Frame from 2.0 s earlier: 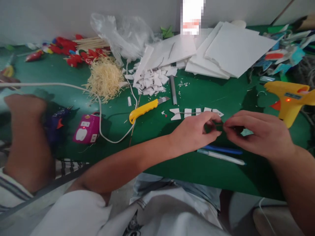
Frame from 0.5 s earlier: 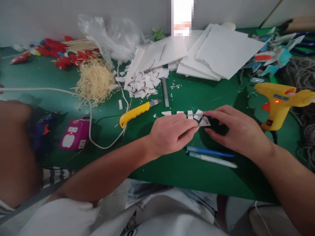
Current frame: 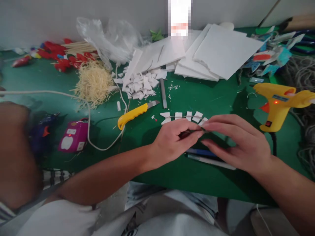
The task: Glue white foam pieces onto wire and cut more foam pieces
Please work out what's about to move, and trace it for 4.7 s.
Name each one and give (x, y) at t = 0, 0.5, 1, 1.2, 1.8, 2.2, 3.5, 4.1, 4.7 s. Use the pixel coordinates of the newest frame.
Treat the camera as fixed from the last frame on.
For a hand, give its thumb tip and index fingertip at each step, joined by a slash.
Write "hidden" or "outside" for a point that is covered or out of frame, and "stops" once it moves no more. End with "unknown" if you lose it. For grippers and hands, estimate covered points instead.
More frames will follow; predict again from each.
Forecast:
short thin wire: (203, 129) (206, 128) (207, 130) (210, 131) (208, 129) (208, 132) (209, 134) (208, 129) (209, 131)
left hand: (201, 132)/(201, 136) (204, 130)/(205, 134) (206, 133)/(208, 133) (207, 132)/(206, 135) (208, 133)/(207, 134) (208, 136)/(207, 137) (210, 140)/(209, 138) (209, 132)/(203, 135) (209, 136)/(208, 134)
right hand: (205, 135)/(200, 129) (212, 130)/(202, 130) (216, 131)/(201, 132) (218, 128)/(204, 122) (214, 129)/(205, 129) (215, 130)/(205, 131) (217, 134)/(200, 136) (211, 131)/(204, 119) (216, 132)/(202, 131)

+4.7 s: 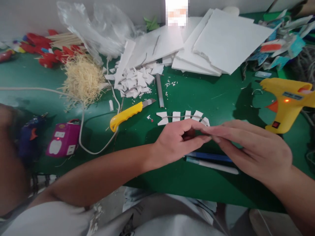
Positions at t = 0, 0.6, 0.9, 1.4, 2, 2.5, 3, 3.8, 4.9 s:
short thin wire: (210, 135) (209, 131) (209, 133) (211, 138) (209, 134) (211, 137) (210, 139) (209, 133) (205, 129)
left hand: (210, 140)/(209, 137) (208, 133)/(204, 136) (210, 135)/(204, 137) (210, 142)/(209, 140) (210, 136)/(204, 137) (211, 125)/(209, 136) (212, 144)/(211, 142) (211, 135)/(206, 138) (200, 129)/(200, 134)
right hand: (218, 135)/(202, 136) (219, 133)/(209, 122) (212, 134)/(205, 130) (219, 137)/(206, 138) (212, 133)/(205, 129) (221, 134)/(207, 132) (216, 136)/(206, 132) (215, 134)/(200, 136) (207, 127)/(204, 119)

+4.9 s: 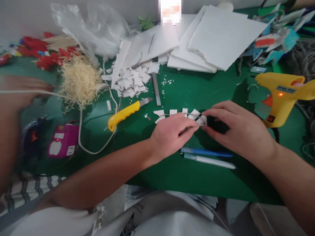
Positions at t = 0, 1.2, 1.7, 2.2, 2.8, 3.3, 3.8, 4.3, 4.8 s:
right hand: (203, 124)/(200, 115) (206, 124)/(198, 117) (207, 124)/(197, 117) (206, 125)/(195, 119) (206, 126)/(194, 118) (210, 126)/(193, 121) (210, 125)/(194, 117) (209, 125)/(196, 115) (208, 127)/(194, 117)

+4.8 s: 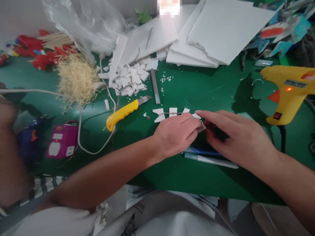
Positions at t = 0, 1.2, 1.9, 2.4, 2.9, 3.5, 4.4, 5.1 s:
short thin wire: (206, 127) (206, 127) (207, 128) (204, 127) (206, 125) (213, 125) (204, 127) (204, 129)
left hand: (197, 126)/(199, 129) (197, 130)/(200, 123) (195, 129)/(198, 126) (198, 128)/(198, 126) (198, 128)/(200, 124) (197, 128)/(197, 124) (187, 126)/(199, 125) (195, 126)/(202, 127)
right hand: (210, 125)/(195, 115) (211, 126)/(195, 108) (216, 126)/(198, 109) (208, 128)/(205, 126) (209, 127)/(205, 131) (224, 123)/(227, 126) (210, 128)/(213, 129) (210, 127)/(214, 130)

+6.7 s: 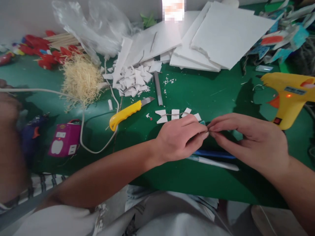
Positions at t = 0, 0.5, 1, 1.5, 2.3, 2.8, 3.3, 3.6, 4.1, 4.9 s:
short thin wire: (208, 130) (207, 130) (207, 133) (209, 133) (215, 135) (222, 137) (217, 135) (218, 135) (217, 138) (212, 133)
left hand: (207, 134)/(206, 134) (205, 133)/(205, 134) (203, 133)/(204, 135) (205, 134)/(205, 136) (207, 131)/(208, 134) (205, 131)/(208, 131) (209, 130)/(208, 133) (209, 131)/(209, 132) (204, 136)/(215, 128) (208, 130)/(208, 131)
right hand: (212, 131)/(210, 136) (211, 130)/(208, 132) (211, 132)/(208, 135) (212, 133)/(211, 139) (222, 138)/(229, 139) (238, 133)/(228, 125) (220, 132)/(224, 130) (230, 133)/(227, 131) (233, 136)/(223, 130) (214, 137)/(215, 124)

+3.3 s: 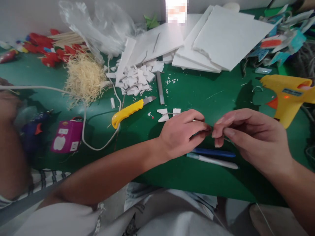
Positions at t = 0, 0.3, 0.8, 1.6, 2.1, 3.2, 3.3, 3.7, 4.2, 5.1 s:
short thin wire: (218, 132) (218, 132) (217, 135) (212, 131) (211, 129) (213, 124) (212, 123) (209, 128) (208, 131) (210, 130)
left hand: (209, 128)/(208, 131) (209, 129)/(209, 131) (204, 134)/(215, 126) (208, 128)/(208, 129) (205, 127)/(206, 130) (211, 128)/(213, 129) (211, 127)/(213, 127) (205, 131)/(211, 127) (205, 131)/(207, 132) (209, 133)/(208, 132)
right hand: (221, 129)/(224, 127) (230, 130)/(227, 127) (232, 132)/(223, 127) (215, 135)/(215, 121) (215, 131)/(218, 130) (214, 127)/(213, 133) (213, 128)/(211, 134) (214, 130)/(213, 135) (212, 134)/(211, 136) (214, 130)/(215, 134)

